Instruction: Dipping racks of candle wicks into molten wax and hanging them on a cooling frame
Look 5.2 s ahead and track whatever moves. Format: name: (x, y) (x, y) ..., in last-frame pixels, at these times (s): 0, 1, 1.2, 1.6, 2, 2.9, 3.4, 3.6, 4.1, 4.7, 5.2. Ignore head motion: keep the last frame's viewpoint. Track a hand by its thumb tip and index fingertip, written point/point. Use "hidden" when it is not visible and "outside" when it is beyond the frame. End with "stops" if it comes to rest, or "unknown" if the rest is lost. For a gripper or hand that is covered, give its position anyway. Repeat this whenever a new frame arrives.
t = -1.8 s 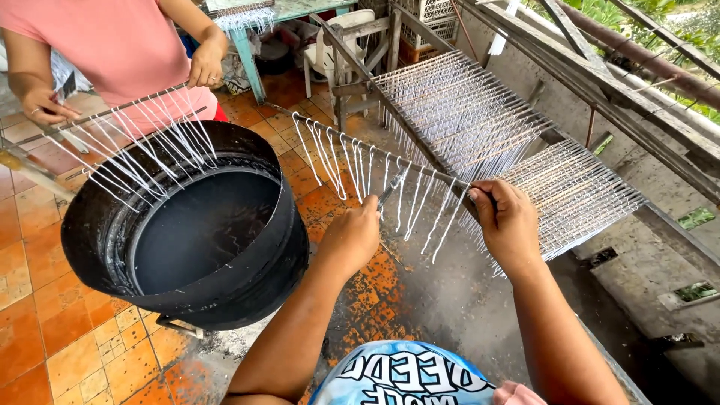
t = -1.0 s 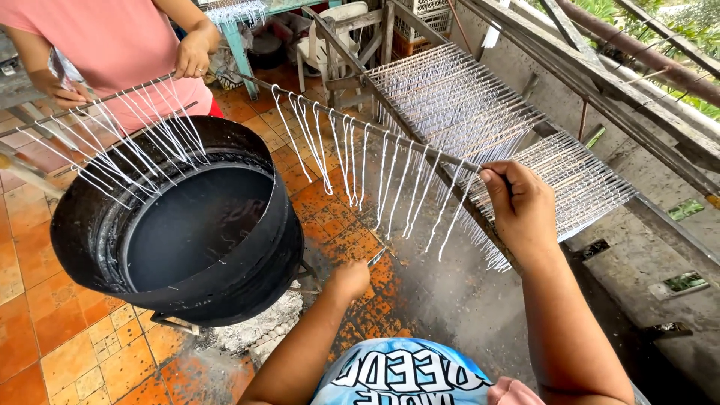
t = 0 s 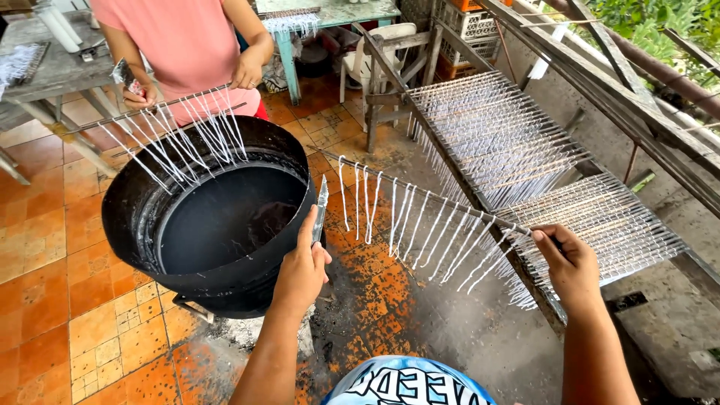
thin stick with hanging white wicks: (433, 196) (421, 199) (419, 199) (418, 200) (416, 204) (433, 196) (436, 183) (440, 182) (440, 189) (435, 195) (411, 213)
small wax-coated knife: (321, 209) (313, 159) (313, 164) (319, 187) (334, 187) (344, 202) (372, 216) (369, 230) (375, 209) (369, 238) (350, 249)
left hand: (318, 249)/(315, 208) (334, 178)/(332, 174) (332, 181)/(332, 178) (335, 201)/(342, 184) (341, 202)/(347, 181) (347, 229)/(352, 224) (361, 243)/(360, 230) (356, 257)/(354, 249) (365, 245)/(368, 207) (355, 270)/(364, 234) (340, 281)/(348, 246)
right hand: (536, 234)/(531, 238) (549, 244)/(545, 240) (549, 243)/(544, 239) (547, 243)/(542, 239) (545, 247)/(539, 243) (552, 243)/(547, 242) (557, 236)/(553, 234) (561, 236)/(557, 234) (560, 238)/(555, 237) (551, 241)/(546, 238) (511, 250)/(506, 249)

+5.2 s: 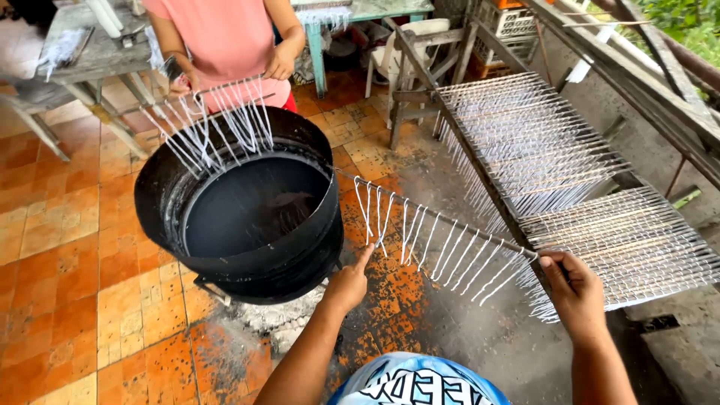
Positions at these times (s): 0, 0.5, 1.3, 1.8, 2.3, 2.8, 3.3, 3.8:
thin stick with hanging white wicks: (439, 215) (379, 258) (370, 259) (382, 245) (423, 206) (424, 198) (423, 191) (432, 177)
small wax-coated knife: (372, 246) (338, 287) (327, 304) (317, 353) (339, 222) (352, 219) (348, 223) (350, 229)
left hand: (360, 278)/(370, 244) (327, 313)/(336, 287) (323, 326)/(333, 306) (320, 361)/(315, 360) (352, 223)/(356, 221) (365, 213)/(366, 219) (364, 226)/(364, 219) (365, 237)/(366, 230)
right hand: (543, 262)/(538, 260) (464, 282)/(459, 284) (446, 278)/(443, 278) (466, 270)/(463, 269) (534, 251)/(530, 251) (551, 248)/(546, 244) (552, 239)/(548, 238) (570, 232)/(564, 229)

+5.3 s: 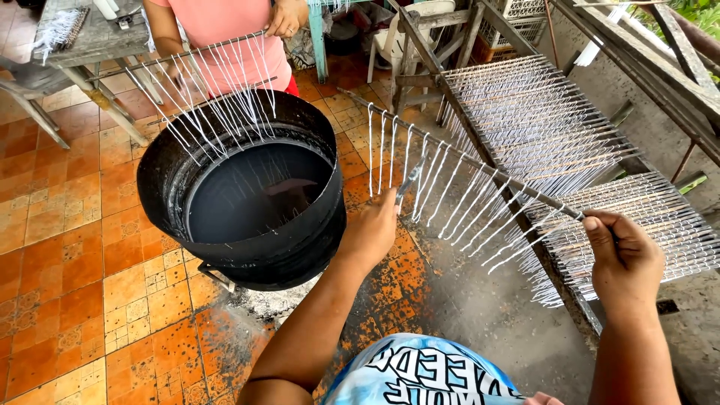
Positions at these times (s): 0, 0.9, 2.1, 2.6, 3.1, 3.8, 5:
thin stick with hanging white wicks: (461, 154) (434, 178) (373, 244) (388, 231) (437, 204) (449, 198) (448, 194)
small wax-coated knife: (406, 187) (387, 230) (350, 296) (329, 305) (365, 187) (384, 169) (415, 177)
left hand: (395, 211)/(394, 202) (373, 250)/(378, 239) (346, 317)/(345, 319) (325, 338)/(324, 313) (372, 223)/(384, 194) (384, 205)/(402, 176) (411, 216)/(432, 182)
right hand: (590, 220)/(587, 216) (554, 230)/(549, 226) (452, 265)/(448, 264) (471, 255)/(467, 255) (545, 238)/(539, 248) (565, 240)/(557, 239) (566, 239)/(556, 236)

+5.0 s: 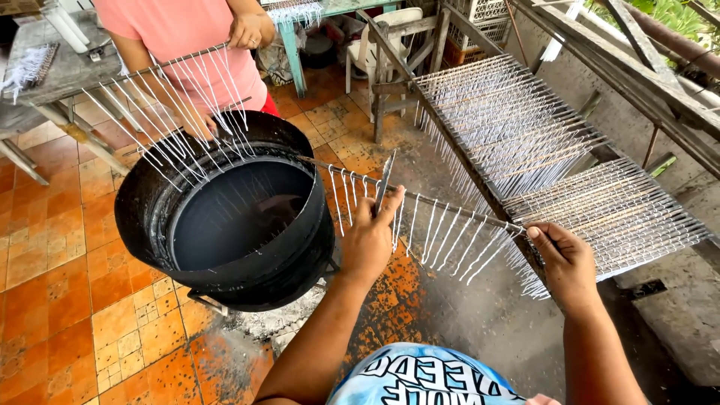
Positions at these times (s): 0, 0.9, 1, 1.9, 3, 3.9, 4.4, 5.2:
thin stick with hanging white wicks: (419, 197) (419, 198) (417, 195) (407, 188) (402, 170) (411, 159) (490, 188) outside
small wax-coated knife: (384, 183) (403, 188) (402, 185) (448, 202) (323, 197) (376, 228) (415, 254) (578, 317)
left hand: (384, 222)/(400, 187) (399, 227)/(420, 191) (400, 227)/(420, 191) (436, 237)/(466, 209) (346, 223)/(307, 197) (389, 230)/(392, 221) (433, 258)/(433, 253) (601, 327)/(594, 316)
right hand: (532, 231)/(523, 229) (528, 232)/(517, 234) (526, 230)/(515, 233) (517, 225)/(510, 227) (518, 217)/(510, 221) (538, 238)/(534, 240) (637, 309)/(630, 309) outside

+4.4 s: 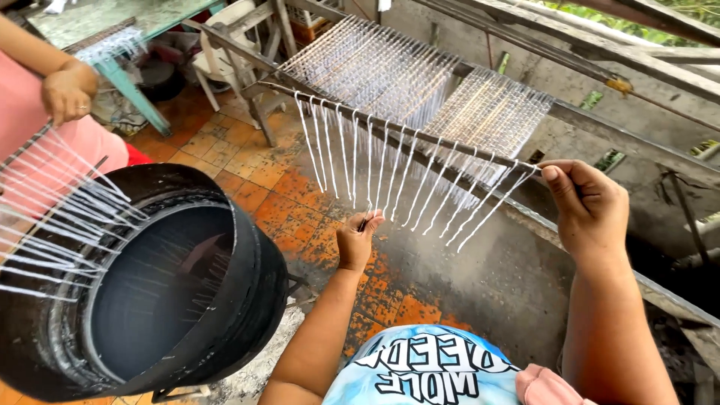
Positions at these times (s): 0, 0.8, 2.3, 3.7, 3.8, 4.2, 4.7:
thin stick with hanging white wicks: (399, 128) (636, 131) (536, 98) (680, 112) (649, 130) (568, 144) (536, 142)
small wax-coated knife: (363, 223) (510, 201) (378, 164) (554, 133) (544, 155) (509, 186) (492, 189)
left hand: (380, 218)/(379, 213) (529, 199)/(520, 193) (400, 153)/(400, 153) (557, 140)/(548, 143) (546, 165)/(536, 166) (509, 193)/(504, 193) (494, 194)/(490, 191)
right hand: (550, 167)/(545, 171) outside (673, 137)/(656, 139) outside (713, 125)/(710, 129) (600, 119)/(602, 122) (558, 114)/(562, 115)

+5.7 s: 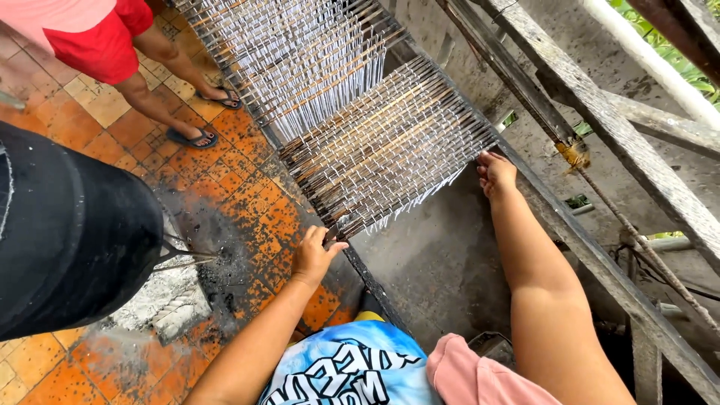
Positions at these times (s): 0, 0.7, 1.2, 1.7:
small wax-coated knife: (335, 231) (269, 303) (272, 301) (262, 313)
left hand: (344, 247)/(330, 240) (267, 313)/(261, 316) (270, 309)/(267, 313) (261, 327)/(257, 325)
right hand: (482, 150)/(490, 152) (473, 157)/(473, 155) (448, 182)/(433, 187) (439, 214)/(434, 206)

